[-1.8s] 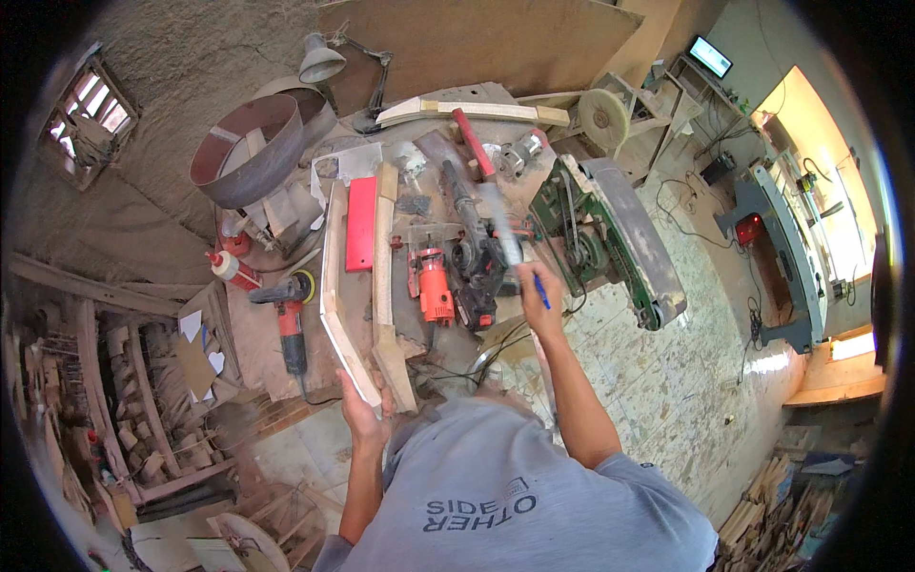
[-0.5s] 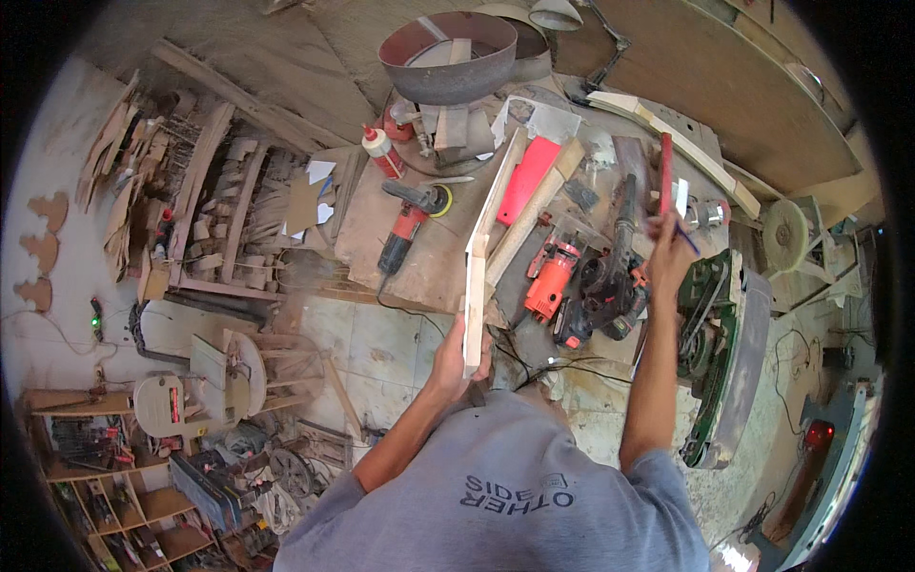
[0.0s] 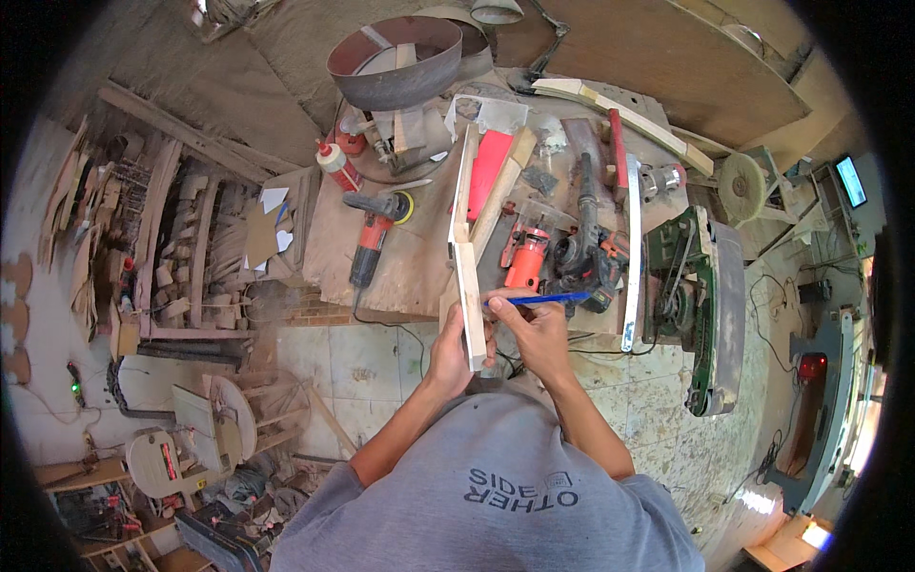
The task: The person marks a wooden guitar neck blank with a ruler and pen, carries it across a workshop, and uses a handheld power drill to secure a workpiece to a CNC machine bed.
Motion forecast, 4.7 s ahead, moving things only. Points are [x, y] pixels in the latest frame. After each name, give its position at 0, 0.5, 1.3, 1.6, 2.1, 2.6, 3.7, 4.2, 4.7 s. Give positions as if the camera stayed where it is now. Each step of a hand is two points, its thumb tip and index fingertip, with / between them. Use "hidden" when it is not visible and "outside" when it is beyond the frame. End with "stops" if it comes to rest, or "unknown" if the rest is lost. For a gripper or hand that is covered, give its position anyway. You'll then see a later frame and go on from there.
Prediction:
blue pen: [540, 299] [530, 301] [528, 298] [528, 303] [521, 263] [517, 239] [526, 310] [530, 325] [526, 304]
right hand: [495, 304]/[489, 300] [485, 304]/[487, 295] [484, 302]/[482, 299] [485, 306]/[482, 305] [478, 270]/[480, 269] [474, 245]/[477, 246] [481, 317]/[481, 317] [488, 331]/[488, 327] [485, 313]/[487, 310]

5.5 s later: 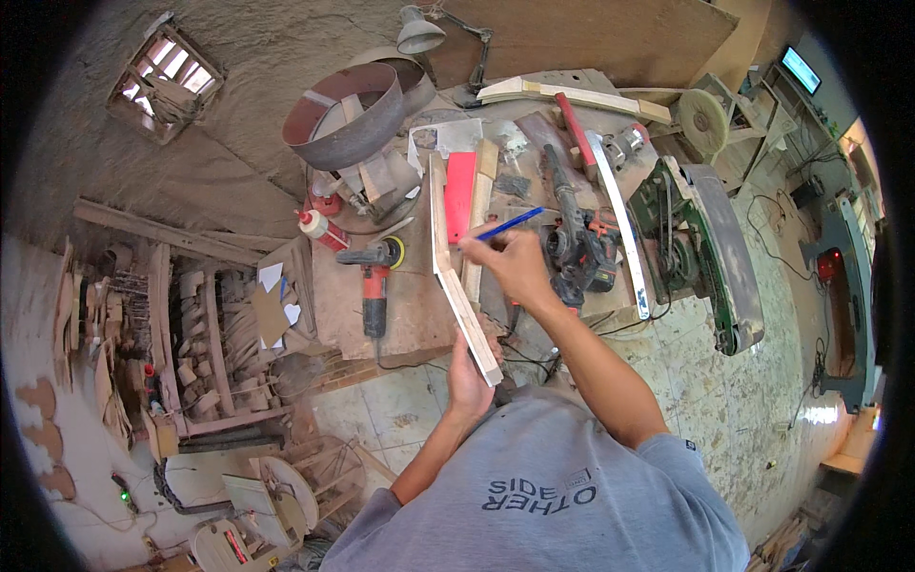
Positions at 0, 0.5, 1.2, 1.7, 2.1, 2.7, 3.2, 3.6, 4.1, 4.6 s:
blue pen: [505, 226] [623, 302] hidden hidden hidden hidden [659, 323] hidden hidden hidden
guitar neck with dark inlaid fretboard: [440, 246] [432, 259] [429, 266] [458, 244] [542, 207] [764, 266] [847, 374] [840, 426] [809, 435] [766, 446]
plain wooden guitar neck blank: [476, 223] [476, 223] [476, 223] [476, 223] [470, 252] [455, 254] [612, 337] [760, 344] [818, 339] [847, 321]
left hand: [456, 328]/[483, 316] [439, 337]/[467, 323] [441, 343]/[475, 337] [500, 336]/[517, 342] [479, 275]/[462, 277] [445, 285]/[439, 293] [572, 380]/[570, 355] [736, 352]/[739, 332] [798, 330]/[790, 327] [819, 327]/[813, 311]
right hand: [469, 243]/[469, 244] [608, 297]/[606, 314] [589, 286]/[589, 302] [483, 322]/[483, 284] [603, 415]/[605, 354] [691, 504]/[696, 466] [755, 517]/[766, 483] [756, 533]/[772, 504] [765, 504]/[770, 487] [756, 476]/[752, 469]

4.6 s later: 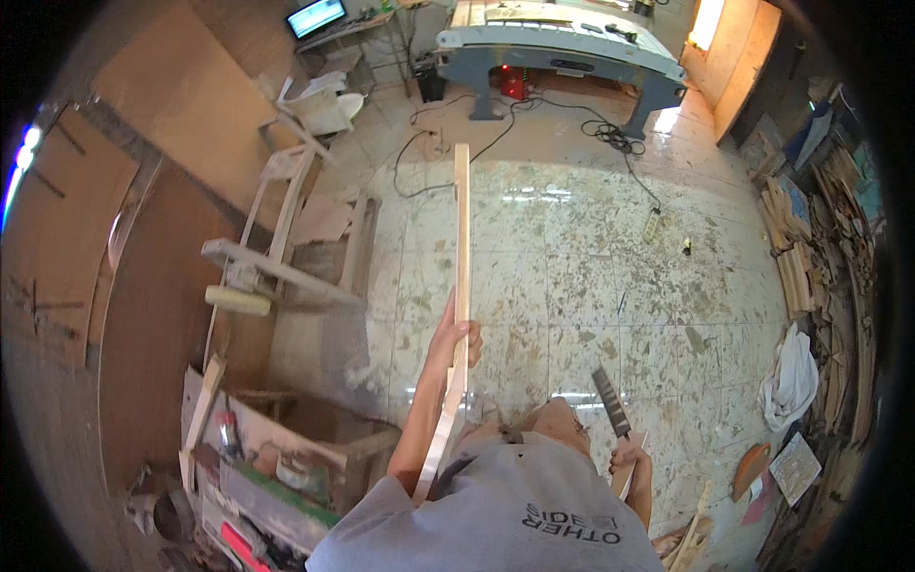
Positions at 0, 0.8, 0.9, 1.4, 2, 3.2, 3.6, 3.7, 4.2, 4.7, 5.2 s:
guitar neck with dark inlaid fretboard: [613, 406] [628, 248] [623, 230] hidden hidden hidden hidden hidden [642, 92] [627, 85] [603, 59]
plain wooden guitar neck blank: [463, 293] [549, 85] [547, 70] [546, 33] [551, 22] [597, 21] [624, 27] [638, 34] [645, 50] [650, 40] [650, 40]
left hand: [469, 323]/[459, 290] [539, 151]/[522, 119] [538, 132]/[523, 106] [526, 82]/[527, 68] [532, 56]/[532, 42] [605, 30]/[598, 30] [631, 35]/[624, 34] [646, 41]/[635, 38] [655, 63]/[641, 57] [621, 37]/[622, 37] [587, 51]/[595, 46]
right hand: [628, 454]/[621, 444] [641, 264]/[635, 268] [633, 245]/[628, 251] [614, 212]/[611, 215] [604, 165]/[602, 168] [604, 100]/[602, 102] [630, 97]/[628, 99] [643, 95]/[641, 98] [647, 92]/[645, 95] [639, 87]/[637, 90] [613, 57]/[613, 65]

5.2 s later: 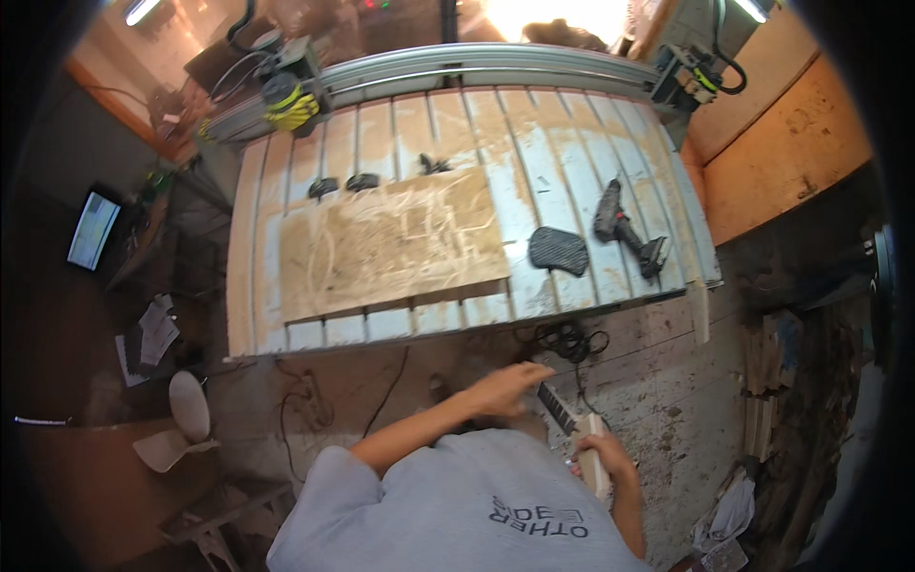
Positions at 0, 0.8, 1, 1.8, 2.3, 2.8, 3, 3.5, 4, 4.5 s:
guitar neck with dark inlaid fretboard: [560, 412] [545, 376] [539, 385] [530, 400] [489, 390] stops
scored rectangular wooden board: [393, 243] [393, 243] [393, 243] [388, 245] [402, 261] [408, 277] stops
left hand: [525, 403]/[550, 371] [561, 378]/[542, 350] [429, 312]/[447, 315] [391, 281]/[402, 287] [408, 299]/[421, 299] [414, 318]/[424, 320] [423, 318]/[431, 321] [437, 311]/[444, 319] [442, 349]/[436, 347] [418, 325]/[446, 300]
right hand: [582, 442]/[577, 438] [532, 393]/[543, 381] [536, 417]/[533, 424] [532, 420]/[523, 435] [495, 404]/[492, 423] [486, 403]/[484, 419] [486, 403]/[484, 420] [483, 396]/[483, 415] stops

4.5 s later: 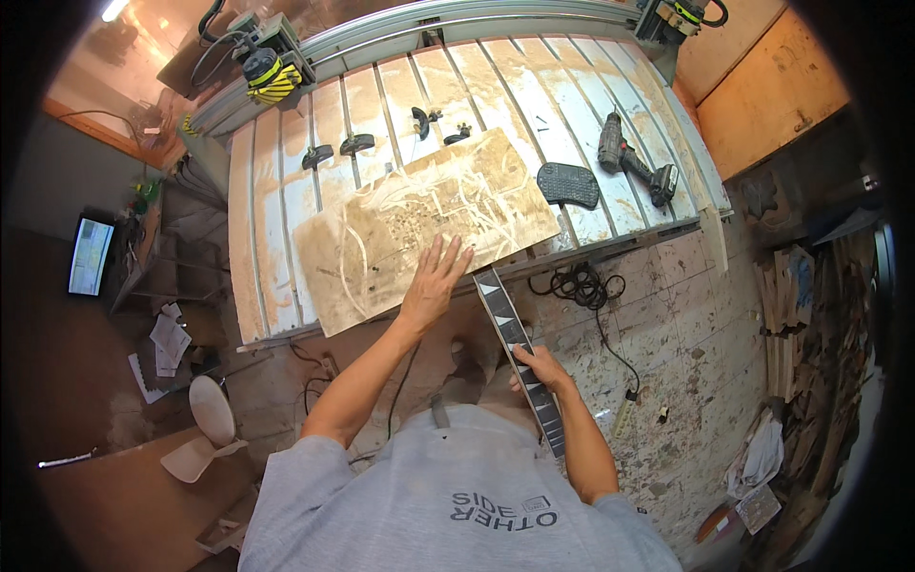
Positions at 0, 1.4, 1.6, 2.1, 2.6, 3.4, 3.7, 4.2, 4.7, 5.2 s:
left hand: [443, 280]/[471, 249] [443, 278]/[467, 252] [442, 277]/[466, 252] [441, 281]/[465, 251] [440, 281]/[464, 252] [448, 287]/[464, 246] [451, 284]/[463, 245] [462, 280]/[463, 240] [451, 253]/[467, 241] [460, 257]/[470, 233]
right hand: [516, 344]/[514, 365] [518, 341]/[518, 362] [521, 339]/[523, 360] [516, 339]/[517, 364] [517, 341]/[516, 364] [518, 335]/[517, 360] [517, 332]/[517, 358] [517, 331]/[517, 358] stops

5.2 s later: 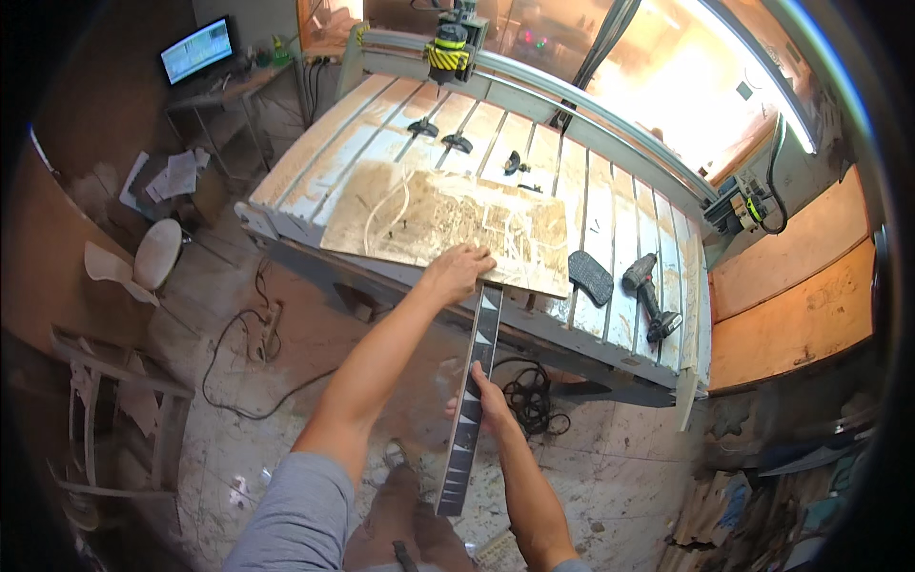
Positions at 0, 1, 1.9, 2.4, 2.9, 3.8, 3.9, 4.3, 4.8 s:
guitar neck with dark inlaid fretboard: [478, 363] [472, 361] [472, 366] [480, 363] [467, 390] [461, 403] [458, 400] [452, 401] [448, 394]
left hand: [470, 270]/[490, 258] [477, 281]/[484, 318] [482, 288]/[482, 323] [483, 291]/[485, 323] [501, 279]/[488, 320] [502, 287]/[488, 317] [502, 285]/[488, 321] [498, 291]/[484, 312] [495, 288]/[482, 309]
right hand: [478, 360]/[457, 383] [463, 370]/[442, 382] [505, 272]/[494, 226] [502, 276]/[488, 236] [502, 267]/[489, 236] [504, 278]/[484, 250] unknown

